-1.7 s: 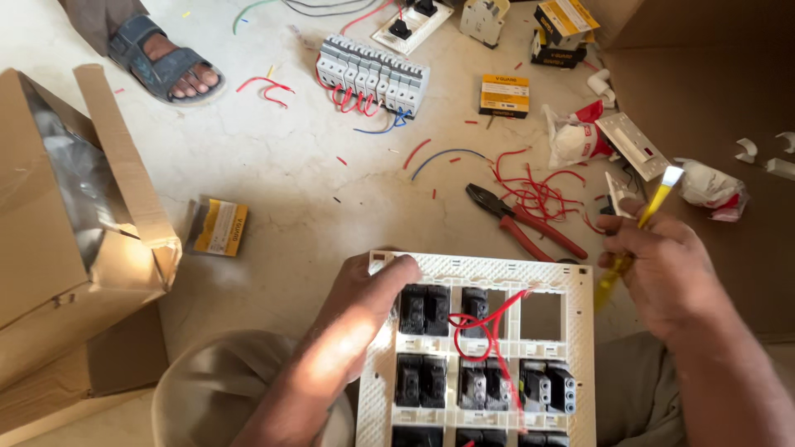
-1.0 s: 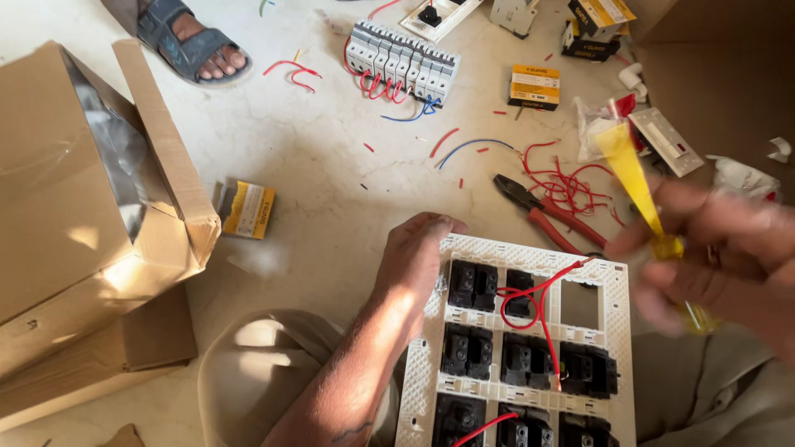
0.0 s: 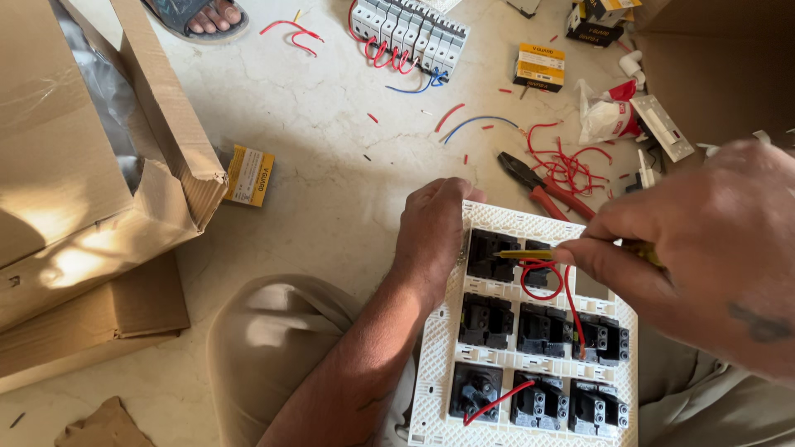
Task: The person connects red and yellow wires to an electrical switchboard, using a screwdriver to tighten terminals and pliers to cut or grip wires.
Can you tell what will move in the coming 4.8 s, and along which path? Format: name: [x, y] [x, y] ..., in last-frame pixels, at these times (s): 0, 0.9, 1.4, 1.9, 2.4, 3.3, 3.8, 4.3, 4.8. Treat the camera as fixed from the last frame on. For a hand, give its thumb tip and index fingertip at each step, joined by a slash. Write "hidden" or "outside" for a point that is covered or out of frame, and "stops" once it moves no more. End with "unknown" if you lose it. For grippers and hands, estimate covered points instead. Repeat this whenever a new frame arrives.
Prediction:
white switchboard with black switches: [534, 329] [538, 338] [540, 335] [541, 337] [546, 340] [546, 355] [535, 351] [522, 365] [526, 365]
yellow screwdriver: [574, 255] [555, 242] [555, 237] [561, 233] [575, 238] [630, 235] [502, 275] [517, 309] [489, 308]
looped red wire: [551, 276] [551, 276] [551, 276] [551, 276] [551, 276] [551, 286] [473, 279] [493, 343] [462, 333]
left hand: [461, 186]/[482, 201] [465, 197]/[482, 206] [466, 197]/[484, 203] [466, 197]/[483, 201] [469, 200]/[484, 202] [459, 227]/[461, 245] [443, 225]/[432, 210] [481, 319]/[490, 293] [466, 334]/[459, 318]
right hand: [567, 262]/[598, 255] [540, 254]/[573, 237] [563, 247]/[602, 238] [561, 242]/[580, 215] [566, 267]/[575, 225] [586, 288]/[580, 273] [495, 305]/[486, 291] [496, 336]/[492, 326] [504, 330]/[489, 318]

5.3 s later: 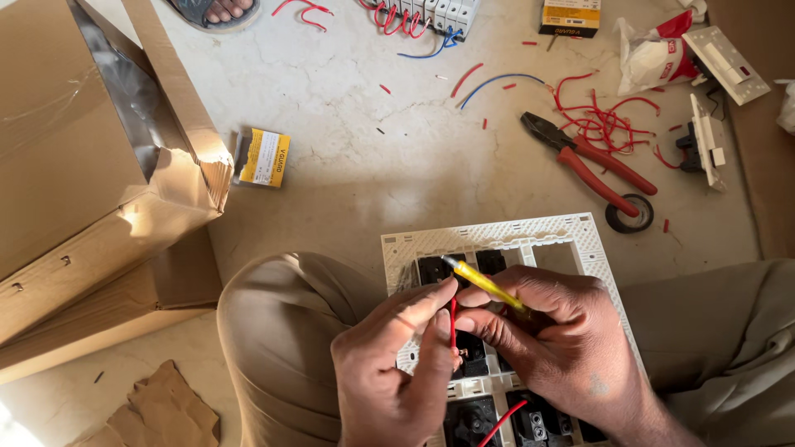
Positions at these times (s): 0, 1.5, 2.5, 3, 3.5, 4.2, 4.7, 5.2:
white switchboard with black switches: [512, 341] [512, 341] [512, 333] [514, 334] [513, 332] [513, 329] [489, 301] [482, 282]
yellow screwdriver: [492, 289] [465, 282] [522, 206] stops
looped red wire: [453, 323] [418, 344] [475, 294] [470, 295] [468, 293] [467, 304] [467, 303] [470, 295]
left hand: [447, 316]/[447, 281] [428, 310]/[424, 288] [421, 307]/[410, 287] [414, 302]/[418, 279] [396, 304]/[409, 262] [410, 299]/[418, 288] [410, 301]/[414, 292] [415, 289]/[415, 281]
right hand: [468, 322]/[462, 301] [461, 308]/[464, 291] [509, 221]/[531, 221] [506, 225]/[520, 215] [509, 223]/[522, 213] [523, 226]/[539, 227] stops

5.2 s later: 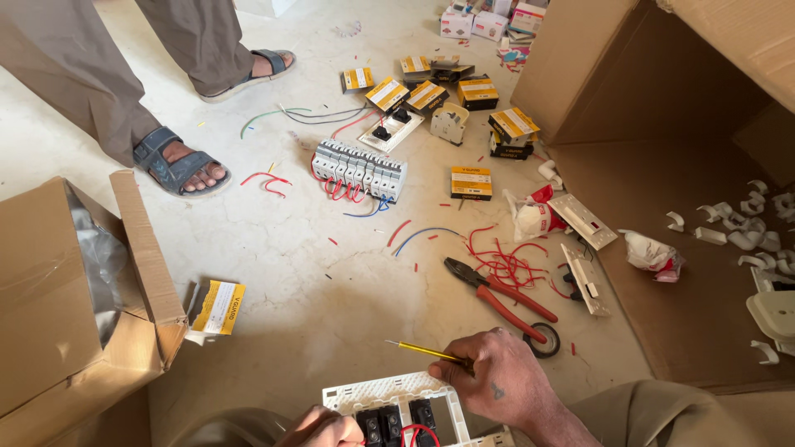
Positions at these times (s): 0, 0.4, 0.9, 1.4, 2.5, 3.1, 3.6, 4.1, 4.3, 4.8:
white switchboard with black switches: [410, 422] [403, 412] [398, 406] [397, 404] outside outside outside outside outside outside
yellow screwdriver: [432, 354] [434, 351] [433, 348] [429, 350] [479, 425] [437, 415] [389, 411] [354, 421] [379, 412] [371, 418]
looped red wire: [407, 435] [414, 424] [421, 421] hidden outside stops
left hand: [356, 434]/[355, 425] [366, 426]/[363, 420] [370, 420]/[365, 417] [365, 404]/[358, 406] outside/[332, 436] [332, 441]/[326, 437] [334, 438]/[332, 427] [331, 442]/[326, 440] [335, 445]/[324, 443] outside/[335, 436]
right hand: [434, 369]/[450, 368] [434, 365]/[448, 363] [430, 369]/[450, 368] [424, 370]/[446, 370] [481, 439]/[473, 406] [440, 433]/[428, 410] [389, 442]/[405, 401] outside/[374, 429] [385, 439]/[407, 421] outside/[372, 422]

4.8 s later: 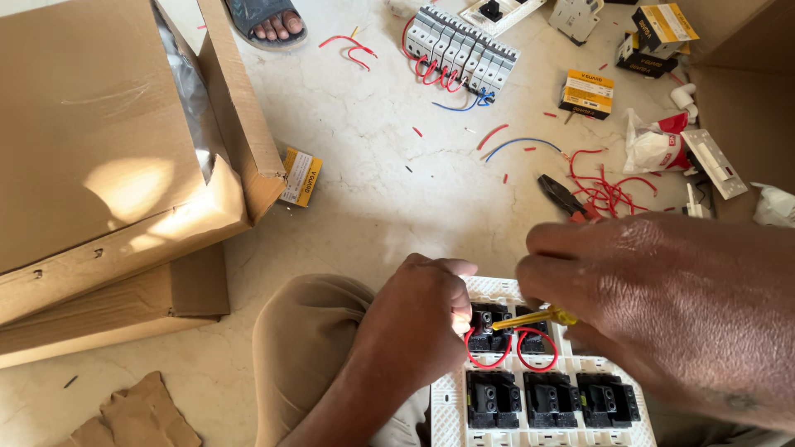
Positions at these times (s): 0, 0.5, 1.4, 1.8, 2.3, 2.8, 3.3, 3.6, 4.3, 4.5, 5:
yellow screwdriver: [537, 317] [530, 322] [527, 322] [528, 324] [513, 321] [524, 320] [532, 325] [533, 323] [529, 323] [512, 320] [525, 330]
left hand: [446, 338]/[456, 325] [456, 339]/[454, 324] [457, 342]/[454, 330] [469, 339]/[455, 329] [466, 340]/[452, 329] [466, 339]/[447, 330] [462, 336]/[453, 327] [464, 339]/[450, 329] [456, 335]/[448, 328] stops
right hand: [549, 364]/[534, 321] [572, 360]/[587, 322] [587, 355]/[561, 326] [591, 355]/[564, 324] [578, 352]/[576, 329] [568, 346]/[568, 306] [580, 352]/[559, 313] [569, 350]/[573, 317] [565, 352]/[574, 315] [559, 345]/[581, 318] [587, 370]/[615, 349]

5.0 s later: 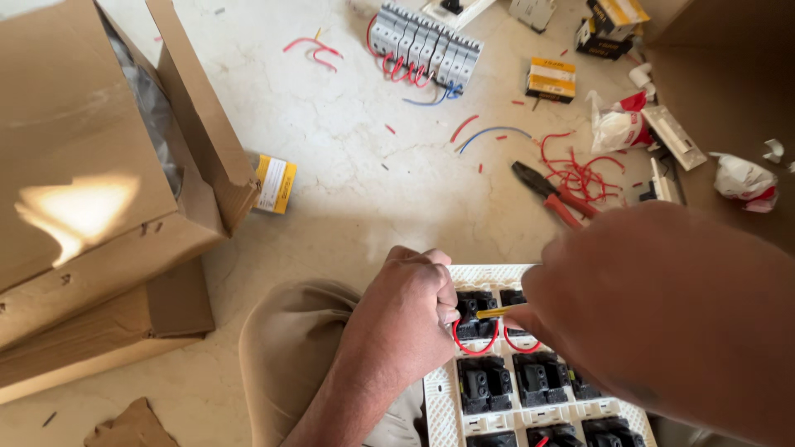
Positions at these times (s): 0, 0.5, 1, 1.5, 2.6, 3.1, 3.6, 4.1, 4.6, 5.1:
yellow screwdriver: [509, 310] [515, 305] [523, 303] [516, 305] [509, 317] [493, 324] [490, 321] [498, 323] [492, 327] [504, 314]
looped red wire: [497, 335] [495, 338] [491, 336] [485, 336] [469, 342] [470, 345] [478, 347] [471, 348] [471, 344] [484, 339]
left hand: [443, 325]/[440, 318] [439, 319]/[440, 314] [441, 308]/[444, 305] [426, 302]/[447, 279] [419, 294]/[432, 274] [418, 301]/[426, 265] [421, 297]/[428, 267] [421, 308]/[429, 259] [414, 306]/[427, 235] [424, 296]/[442, 263]
right hand: [571, 342]/[595, 319] [534, 328]/[551, 290] [535, 325]/[559, 289] [510, 310]/[561, 300] [540, 346]/[583, 332] [618, 347]/[570, 309] [561, 374]/[565, 311] [523, 346]/[584, 348] [572, 373]/[536, 309] [580, 345]/[563, 326]

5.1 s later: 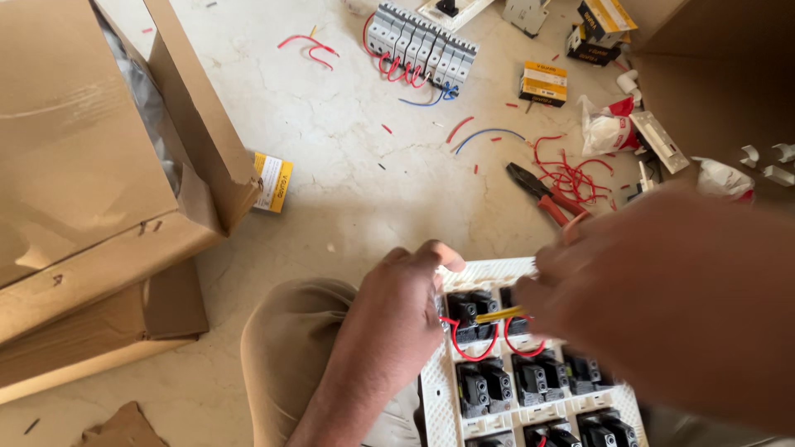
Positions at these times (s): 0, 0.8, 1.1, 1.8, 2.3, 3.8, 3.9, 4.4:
white switchboard with black switches: [532, 375] [531, 349] [515, 338] stops
yellow screwdriver: [509, 313] [523, 230] [541, 240] stops
looped red wire: [494, 338] [536, 289] [535, 289] [553, 289] [575, 294] [532, 282] [530, 279] [534, 273]
left hand: [433, 296]/[452, 263] [470, 287]/[512, 264] [492, 259]/[503, 229] [541, 266]/[526, 268] [574, 276]/[557, 283] [554, 222]/[552, 244] [549, 223]/[549, 244] [563, 212]/[553, 240]
right hand: [589, 342]/[571, 325] [545, 248]/[547, 231] [569, 201]/[574, 190] [569, 255]/[553, 253] [579, 256]/[576, 263] [586, 169]/[588, 163] [579, 164]/[581, 157] [584, 131]/[582, 127]

